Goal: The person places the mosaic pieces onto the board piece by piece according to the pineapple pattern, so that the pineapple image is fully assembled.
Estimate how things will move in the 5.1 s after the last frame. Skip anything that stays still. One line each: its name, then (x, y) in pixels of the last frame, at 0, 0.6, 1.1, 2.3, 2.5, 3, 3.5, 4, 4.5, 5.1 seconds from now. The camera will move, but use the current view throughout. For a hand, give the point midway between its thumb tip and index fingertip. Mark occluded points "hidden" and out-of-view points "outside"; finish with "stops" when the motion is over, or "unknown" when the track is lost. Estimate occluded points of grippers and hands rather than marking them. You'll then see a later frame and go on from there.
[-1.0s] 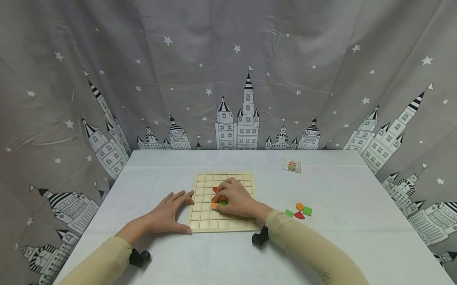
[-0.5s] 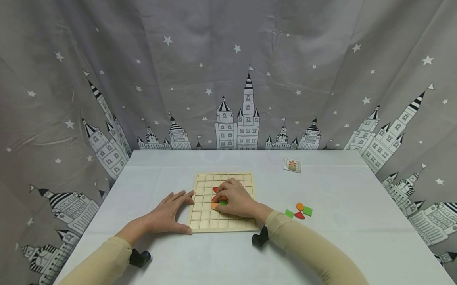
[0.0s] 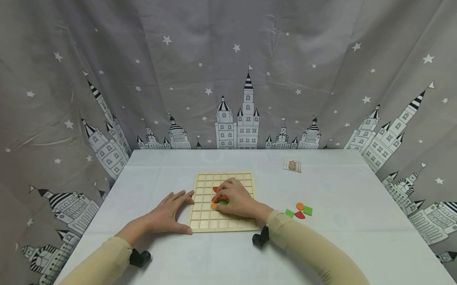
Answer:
orange round mosaic piece: (300, 207) hidden hidden (296, 202) (295, 200) (295, 201) (294, 201) (287, 199) (255, 199) (229, 211)
right hand: (207, 204) (237, 188) (267, 190) (287, 202) (285, 199) (286, 200) (286, 201) (278, 200) (248, 199) (220, 211)

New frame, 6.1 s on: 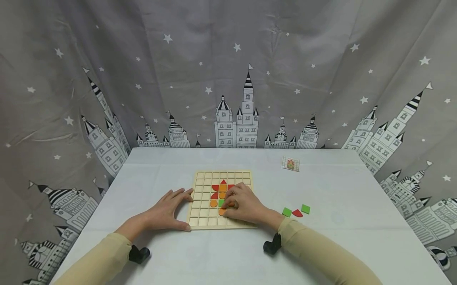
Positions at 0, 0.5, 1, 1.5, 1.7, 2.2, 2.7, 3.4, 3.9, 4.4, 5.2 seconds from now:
green square mosaic piece: (306, 209) (306, 209) (306, 209) (306, 209) (306, 209) (306, 208) (302, 203) (301, 204) (301, 203) (294, 200) (248, 203)
right hand: (216, 211) (238, 198) (267, 197) (287, 202) (290, 206) (297, 207) (295, 204) (295, 204) (295, 204) (288, 201) (242, 203)

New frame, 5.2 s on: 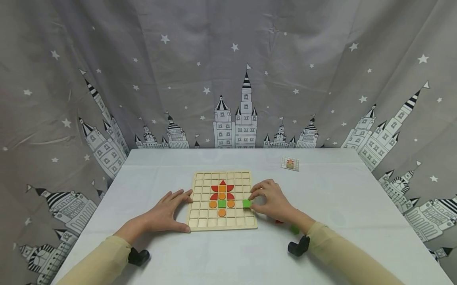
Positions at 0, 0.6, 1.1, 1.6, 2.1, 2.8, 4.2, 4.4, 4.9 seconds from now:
green square mosaic piece: (247, 203) (233, 211) stops
green square mosaic piece: (287, 212) (287, 212) (287, 212) (287, 212) (287, 212) (287, 212) (282, 209) (282, 209) (275, 204)
right hand: (242, 203) (227, 211) (225, 211) (235, 206) (265, 198) (278, 211) (276, 208) (277, 208) (269, 204)

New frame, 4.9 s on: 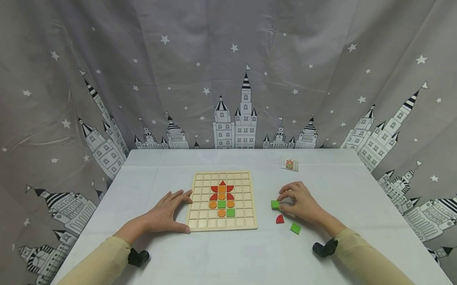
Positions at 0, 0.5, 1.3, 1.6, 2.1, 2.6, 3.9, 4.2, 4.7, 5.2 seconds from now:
green square mosaic piece: (275, 204) (235, 207) (213, 212) stops
right hand: (269, 204) (230, 206) (208, 212) (208, 212) (208, 212) (220, 201) (281, 201) (285, 206) (288, 212) (286, 209)

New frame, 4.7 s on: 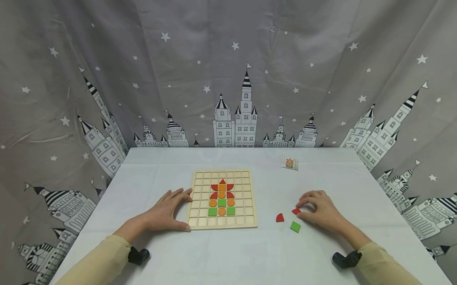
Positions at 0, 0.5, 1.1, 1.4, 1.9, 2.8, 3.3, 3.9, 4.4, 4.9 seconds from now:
red quarter-circle mosaic piece: (296, 211) (295, 208) (295, 208) (295, 207) (279, 205) (232, 218) stops
right hand: (288, 210) (285, 208) (283, 208) (283, 208) (266, 205) (220, 219) (220, 219) (222, 219) (223, 216) (250, 203)

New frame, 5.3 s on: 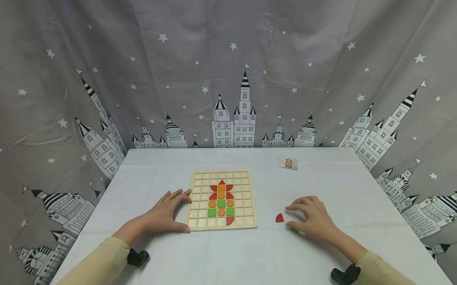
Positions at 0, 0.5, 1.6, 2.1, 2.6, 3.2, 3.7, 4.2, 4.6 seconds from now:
green square mosaic piece: (295, 226) (295, 226) (293, 219) (293, 220) (293, 219) (292, 218) (275, 208) (247, 210) (236, 212)
right hand: (277, 216) (285, 225) (287, 220) (287, 220) (287, 220) (287, 219) (270, 209) (242, 210) (231, 213)

